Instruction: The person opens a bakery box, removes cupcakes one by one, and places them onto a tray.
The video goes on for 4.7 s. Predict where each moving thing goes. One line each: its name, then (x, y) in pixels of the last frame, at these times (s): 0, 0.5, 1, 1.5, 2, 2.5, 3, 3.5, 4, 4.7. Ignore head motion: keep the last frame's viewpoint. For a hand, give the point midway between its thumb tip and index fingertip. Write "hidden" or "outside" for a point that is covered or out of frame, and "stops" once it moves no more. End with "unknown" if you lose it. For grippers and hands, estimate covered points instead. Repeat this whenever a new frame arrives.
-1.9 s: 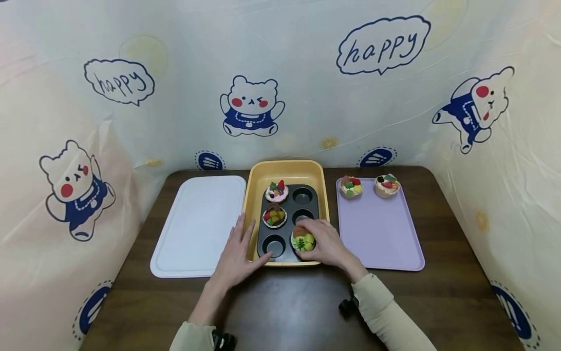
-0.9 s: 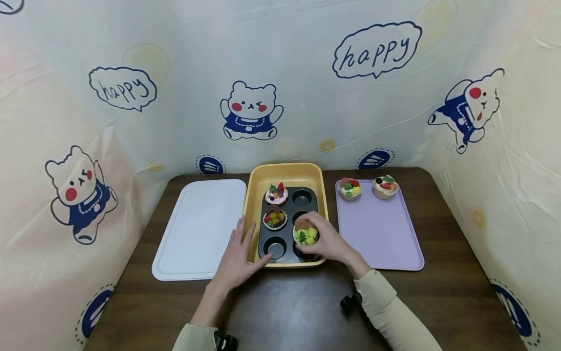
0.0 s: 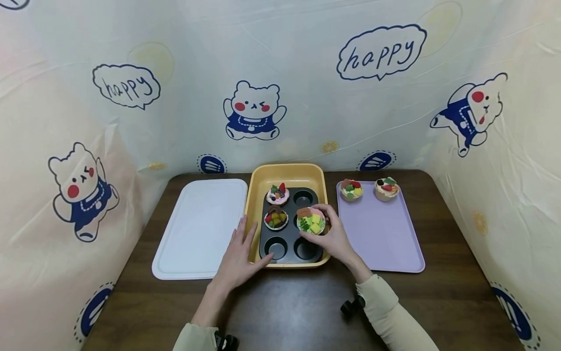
cupcake with yellow and green fruit topping: (311, 221) (321, 213) (326, 213) (331, 212) (344, 213) (358, 215) (377, 214) (389, 215) stops
right hand: (300, 219) (311, 213) (319, 212) (325, 211) (337, 211) (351, 213) (370, 214) (382, 213) stops

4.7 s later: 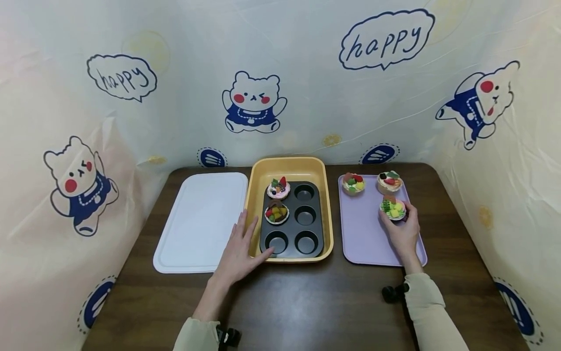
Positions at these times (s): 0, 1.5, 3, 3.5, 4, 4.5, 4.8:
right hand: (386, 208) (359, 195) (291, 186) (284, 185) (277, 186) stops

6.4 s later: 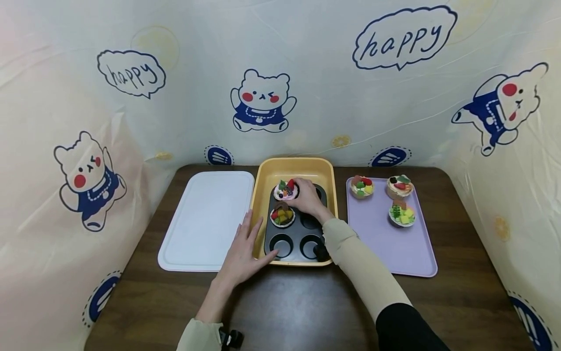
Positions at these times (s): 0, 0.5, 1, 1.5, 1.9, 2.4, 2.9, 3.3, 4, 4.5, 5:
pink frosted strawberry cupcake: (286, 190) (287, 189) (292, 184) (295, 183) (296, 181) (297, 180) (297, 178) (295, 180) (306, 186) (324, 188) (345, 190)
right hand: (278, 192) (278, 191) (282, 184) (285, 183) (287, 181) (288, 181) (290, 178) (288, 181) (300, 187) (317, 189) (339, 191)

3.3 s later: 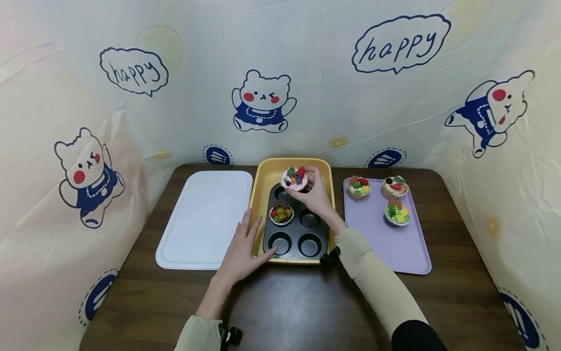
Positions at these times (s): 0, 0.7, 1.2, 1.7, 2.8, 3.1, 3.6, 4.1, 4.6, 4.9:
pink frosted strawberry cupcake: (295, 179) (306, 185) (323, 188) (343, 189) (358, 204) (358, 206) stops
right hand: (288, 181) (299, 186) (316, 188) (337, 190) (354, 206) (353, 207) (352, 209) (354, 209) (361, 198) (355, 195)

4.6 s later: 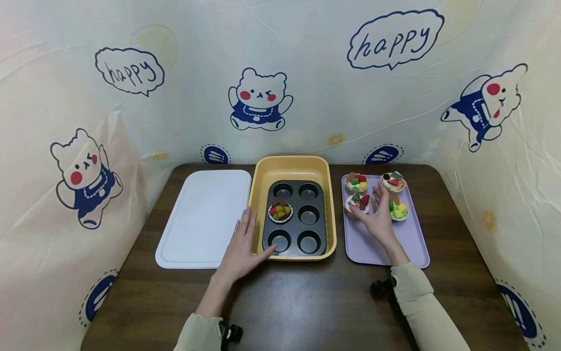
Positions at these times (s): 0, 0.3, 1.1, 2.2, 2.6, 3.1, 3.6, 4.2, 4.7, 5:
right hand: (359, 194) (352, 192) (313, 198) (271, 204) (269, 207) (269, 209) (270, 211) (270, 212) (272, 207) (273, 204)

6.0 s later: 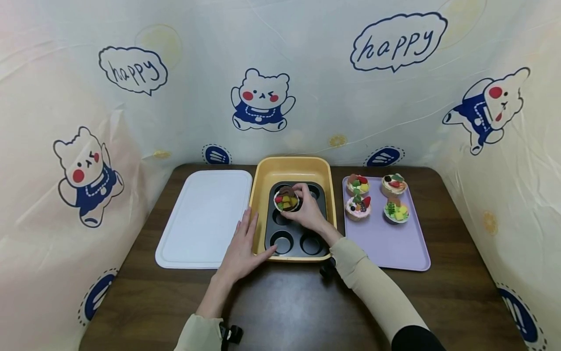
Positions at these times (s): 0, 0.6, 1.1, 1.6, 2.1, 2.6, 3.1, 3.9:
cupcake with chocolate and mixed fruit topping: (287, 199) (289, 197) (294, 194) (300, 200) (315, 204) (333, 209) (355, 217) (389, 231)
right hand: (278, 201) (281, 198) (286, 195) (294, 201) (309, 206) (327, 210) (348, 219) (382, 233)

